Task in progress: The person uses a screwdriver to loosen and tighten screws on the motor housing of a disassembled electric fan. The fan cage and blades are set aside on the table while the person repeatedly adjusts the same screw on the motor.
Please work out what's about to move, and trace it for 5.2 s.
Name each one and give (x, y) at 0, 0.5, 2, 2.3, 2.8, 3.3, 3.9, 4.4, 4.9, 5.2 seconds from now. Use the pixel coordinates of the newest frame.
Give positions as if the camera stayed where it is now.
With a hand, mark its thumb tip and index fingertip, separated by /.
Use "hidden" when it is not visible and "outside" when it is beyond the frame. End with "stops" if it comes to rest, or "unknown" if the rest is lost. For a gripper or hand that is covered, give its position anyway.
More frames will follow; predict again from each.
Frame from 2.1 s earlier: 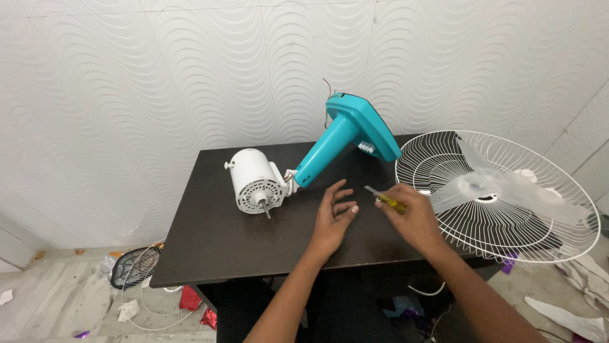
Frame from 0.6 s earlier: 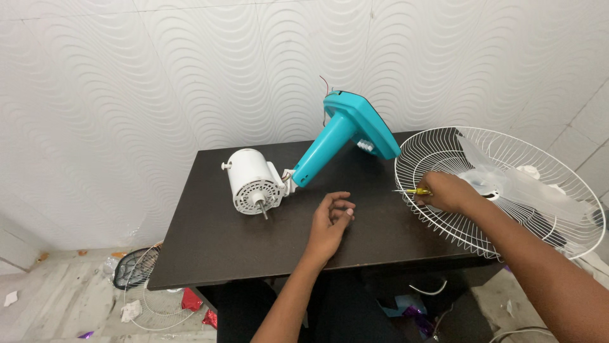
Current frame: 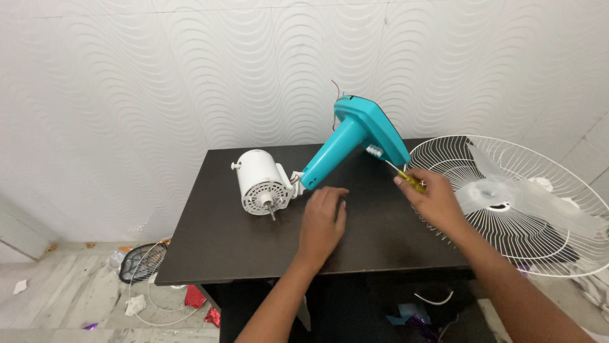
yellow-handled screwdriver: (407, 177) (365, 186) hidden hidden hidden hidden hidden hidden (315, 170) (343, 171)
white fan motor housing: (262, 182) (260, 175) (255, 177) (256, 178) (253, 173) (251, 182) stops
teal fan stand with base: (356, 131) (356, 131) (359, 135) (358, 134) (351, 131) (349, 128) (333, 128) (326, 130) stops
left hand: (343, 203)/(345, 191) (295, 219)/(285, 174) (277, 208)/(268, 181) (275, 204)/(267, 180) (291, 199)/(282, 173) (301, 168)/(296, 169) (298, 180)/(296, 172) (298, 176)/(295, 165) (299, 166)/(289, 153) (329, 173)/(319, 156)
right hand: (397, 183)/(401, 181) (350, 185)/(348, 185) (306, 169)/(311, 170) (306, 168)/(311, 169) (302, 165)/(305, 170) (307, 162)/(304, 172) (306, 165)/(309, 172) (310, 162)/(309, 173) (301, 178)/(299, 169) (338, 181)/(345, 173)

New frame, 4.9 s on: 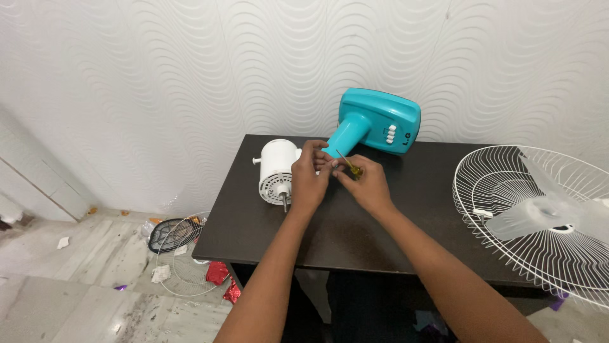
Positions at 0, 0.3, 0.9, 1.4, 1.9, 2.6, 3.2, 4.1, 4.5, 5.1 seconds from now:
yellow-handled screwdriver: (351, 166) (381, 171) (477, 201) (465, 190) (487, 186) (476, 191) (471, 189) (519, 220) (520, 235) (451, 227)
left hand: (336, 160)/(327, 146) (366, 171)/(357, 152) (390, 220)/(392, 205) (390, 224)/(391, 208) (389, 224)/(391, 209) (388, 225)/(390, 210) (387, 226)/(389, 211) (454, 237)/(448, 211) (464, 231)/(460, 210) (377, 205)/(380, 179)
right hand: (335, 173)/(335, 163) (374, 180)/(382, 173) (469, 204)/(476, 211) (461, 196)/(465, 196) (475, 199)/(479, 194) (469, 201)/(470, 195) (467, 201)/(468, 196) (493, 232)/(505, 232) (491, 252)/(505, 241) (437, 228)/(439, 234)

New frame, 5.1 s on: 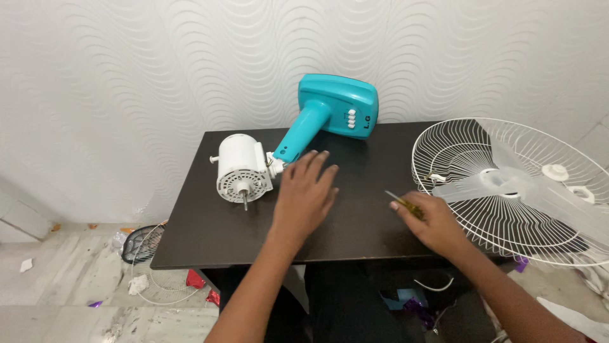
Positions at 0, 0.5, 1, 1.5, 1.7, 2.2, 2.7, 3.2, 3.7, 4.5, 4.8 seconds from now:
yellow-handled screwdriver: (407, 205) (333, 163) (311, 141) (319, 145) (321, 150) (323, 152) (306, 180) (293, 182) (287, 190) (296, 178) (295, 184)
teal fan stand with base: (322, 111) (322, 111) (315, 113) (329, 115) (333, 119) (333, 122) (328, 119) (333, 121) (331, 120) stops
left hand: (334, 192)/(333, 167) (260, 218)/(255, 164) (243, 190)/(251, 164) (248, 192)/(248, 164) (248, 192)/(246, 165) (249, 193)/(241, 160) (250, 192)/(223, 155) (252, 196)/(213, 158) (251, 201)/(242, 159) (260, 192)/(249, 151) (261, 197)/(246, 154)
right hand: (395, 208)/(398, 213) (314, 155)/(312, 169) (293, 138)/(299, 146) (298, 145)/(305, 149) (297, 148)/(305, 151) (298, 148)/(303, 153) (285, 187)/(286, 180) (277, 188)/(272, 172) (272, 188)/(271, 195) (283, 171)/(281, 191) (296, 170)/(282, 176)

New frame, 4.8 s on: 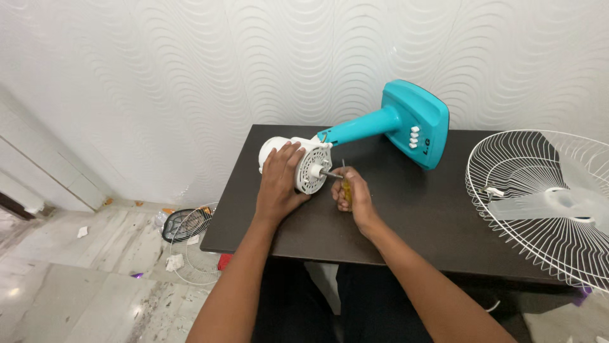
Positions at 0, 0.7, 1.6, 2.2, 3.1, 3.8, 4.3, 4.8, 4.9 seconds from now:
yellow-handled screwdriver: (345, 185) (347, 177) (340, 189) (340, 190) (330, 189) (336, 191) (328, 189) stops
left hand: (309, 195)/(302, 150) (313, 183)/(295, 148) stops
right hand: (348, 171)/(333, 176) (326, 170)/(325, 165) (341, 190)/(334, 185) (336, 190)/(330, 187) (328, 195)/(330, 184) (332, 191)/(334, 190) (327, 198)/(327, 185) (329, 199)/(326, 186) (333, 196)/(324, 187)

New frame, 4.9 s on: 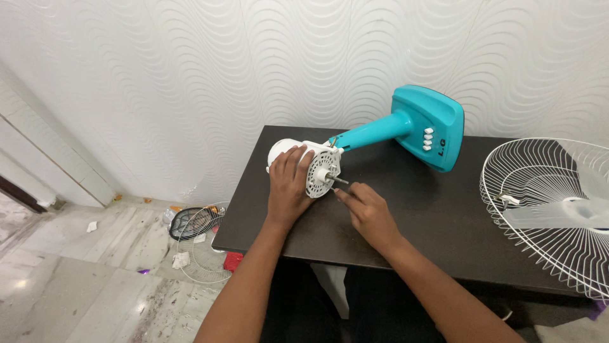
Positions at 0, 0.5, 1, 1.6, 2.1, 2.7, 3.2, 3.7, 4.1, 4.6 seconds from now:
yellow-handled screwdriver: (336, 191) (340, 194) (344, 196) (347, 197) (350, 196) stops
right hand: (344, 199)/(336, 189) (341, 202)/(340, 192) (342, 198)/(342, 191) (342, 198)/(343, 191) (342, 196)/(344, 190) (345, 194)/(348, 192) stops

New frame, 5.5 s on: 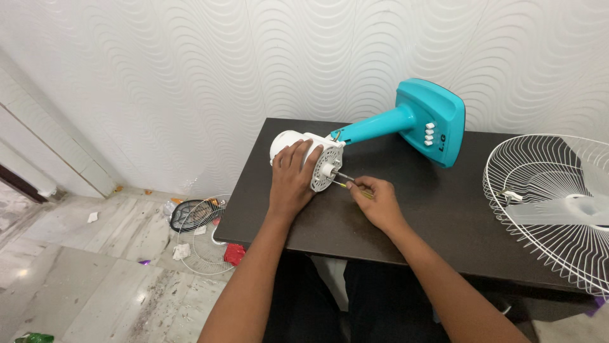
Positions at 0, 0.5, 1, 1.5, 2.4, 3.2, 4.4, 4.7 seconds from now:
left hand: (322, 175)/(320, 146) (324, 176)/(319, 146) (322, 175)/(320, 146) (322, 175)/(319, 146) (317, 180)/(322, 143) (317, 181)/(319, 144) (355, 184)/(358, 188) (354, 183)/(358, 185)
right hand: (349, 187)/(352, 187) (347, 189)/(352, 183) (347, 188)/(352, 184) (348, 187)/(351, 184) (345, 193)/(345, 181) (346, 191)/(351, 183) (374, 193)/(369, 188) (371, 195)/(368, 187)

